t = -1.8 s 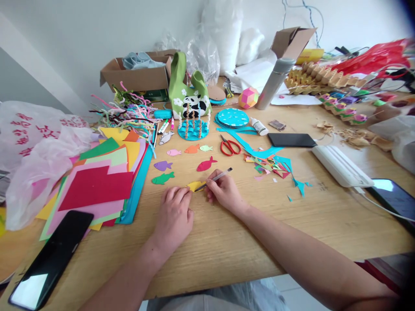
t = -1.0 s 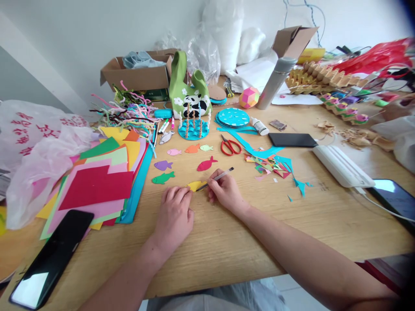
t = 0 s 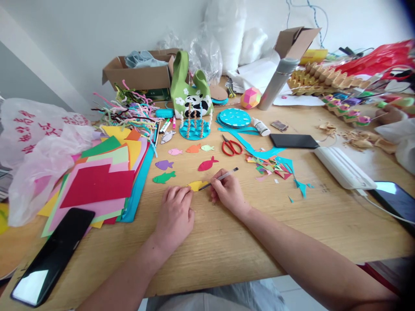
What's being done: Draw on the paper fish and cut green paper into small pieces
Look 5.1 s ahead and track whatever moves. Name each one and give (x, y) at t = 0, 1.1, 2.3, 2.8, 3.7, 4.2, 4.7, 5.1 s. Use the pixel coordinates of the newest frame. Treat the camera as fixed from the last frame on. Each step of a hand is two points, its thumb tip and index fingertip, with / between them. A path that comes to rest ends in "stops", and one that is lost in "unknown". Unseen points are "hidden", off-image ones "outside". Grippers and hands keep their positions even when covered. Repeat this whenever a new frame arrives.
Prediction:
gray pen: (219, 179) (218, 179) (218, 179) (228, 170) (222, 176) (211, 182) stops
left hand: (186, 206)/(196, 193) (186, 206)/(196, 193) (186, 206)/(196, 193) (186, 207)/(195, 194) (170, 194)/(176, 193) (162, 190)/(166, 184) (155, 185)/(157, 181) (161, 185)/(163, 184)
right hand: (210, 181)/(214, 181) (210, 182)/(214, 182) (210, 182)/(213, 182) (226, 167)/(225, 170) (213, 181)/(210, 178) (204, 189)/(199, 184) stops

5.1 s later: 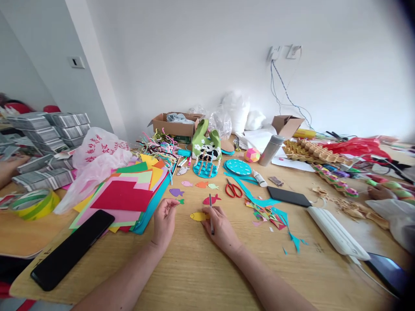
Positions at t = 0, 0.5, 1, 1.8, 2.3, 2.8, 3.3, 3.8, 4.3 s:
gray pen: (211, 213) (210, 214) (211, 213) (210, 216) (205, 185) (208, 198) (216, 190) (208, 190) (225, 217)
yellow paper fish: (198, 216) (198, 216) (198, 228) (199, 226) (196, 189) stops
green paper fish: (179, 202) (179, 202) (179, 202) (179, 202) (179, 202) (178, 198) (181, 193) (186, 188) (185, 187)
red paper fish: (209, 200) (209, 200) (209, 200) (209, 200) (209, 200) (202, 195) (206, 191) stops
left hand: (175, 204)/(177, 204) (179, 207)/(181, 206) (179, 208)/(181, 207) (179, 208)/(181, 207) (175, 210)/(179, 207) (183, 210)/(183, 205) (184, 202)/(180, 194) (189, 194)/(186, 186) (191, 215)/(190, 201)
right hand: (205, 221)/(201, 213) (204, 221)/(200, 213) (207, 221)/(201, 211) (207, 220)/(199, 214) (202, 188)/(198, 185) (209, 205)/(200, 196) (217, 196)/(210, 190) (207, 195)/(204, 192) (221, 220)/(214, 212)

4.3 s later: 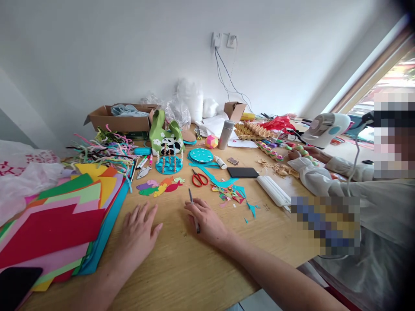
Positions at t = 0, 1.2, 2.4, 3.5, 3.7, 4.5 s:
gray pen: (194, 211) (198, 197) (197, 197) (236, 183) (238, 181) (235, 178)
right hand: (191, 215)/(183, 209) (194, 201)/(189, 196) (196, 202)/(189, 200) (237, 189)/(230, 185) (236, 185)/(229, 181) (229, 182)/(224, 180)

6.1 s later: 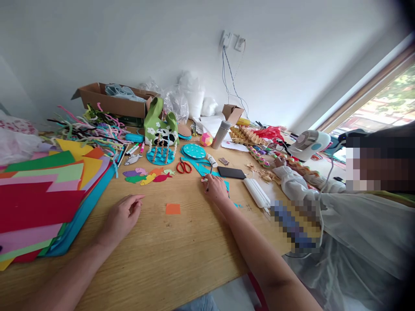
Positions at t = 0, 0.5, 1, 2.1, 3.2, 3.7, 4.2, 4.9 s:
gray pen: (210, 179) (215, 179) (216, 178) (223, 184) (194, 196) stops
small orange paper piece: (172, 208) (172, 208) (172, 208) (172, 208) (172, 208) (172, 208) (172, 208) (155, 211)
light green paper square: hidden hidden hidden (207, 183) (180, 200) (178, 200) (179, 198) (179, 196)
left hand: (139, 203)/(145, 198) (139, 203)/(144, 198) (139, 203)/(144, 198) (143, 206)/(150, 201) (162, 226)/(165, 219) (156, 222)/(160, 214) (153, 220)/(158, 216) (149, 208)/(152, 210)
right hand: (206, 184)/(205, 181) (211, 184)/(209, 177) (212, 181)/(209, 175) (211, 184)/(212, 182) (187, 202)/(185, 197) (186, 203)/(184, 198) (186, 201)/(185, 196) (186, 199)/(183, 195)

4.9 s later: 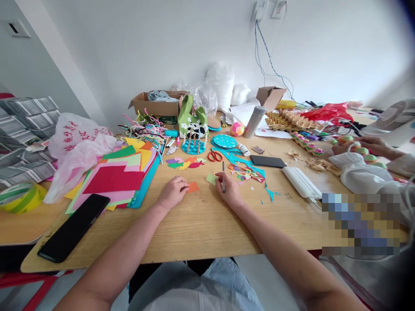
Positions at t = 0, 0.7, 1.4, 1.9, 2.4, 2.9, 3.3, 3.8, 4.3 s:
gray pen: (223, 177) (223, 177) (214, 171) (218, 170) (199, 175) stops
light green paper square: (211, 179) (208, 180) (196, 173) (197, 180) (193, 176) (193, 177) (194, 179) (200, 187) (205, 194)
red-handled scissors: (215, 155) (215, 155) (215, 155) (215, 155) (215, 155) (213, 156) (220, 160) (217, 177) (215, 179)
left hand: (187, 187)/(190, 188) (184, 186)/(186, 186) (195, 176)/(196, 178) (197, 180)/(196, 183) (193, 176)/(192, 178) (193, 177)/(192, 179) (193, 177)/(193, 182) (201, 184)/(197, 190) (207, 190)/(203, 195)
right hand: (217, 181)/(215, 178) (215, 181)/(215, 176) (204, 173)/(205, 169) (212, 177)/(208, 172) (214, 179)/(205, 170) (214, 157)/(215, 155) (217, 160)/(219, 164) (214, 178)/(215, 177) (207, 185)/(214, 180)

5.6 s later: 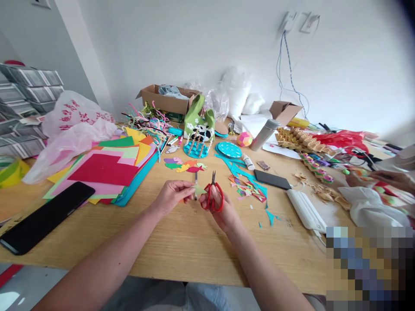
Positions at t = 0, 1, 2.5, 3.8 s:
light green paper square: (198, 190) (199, 195) (198, 200) (195, 195)
left hand: (195, 190)/(197, 188) (197, 196)/(199, 191) (197, 201)/(196, 201) (198, 197)/(198, 197)

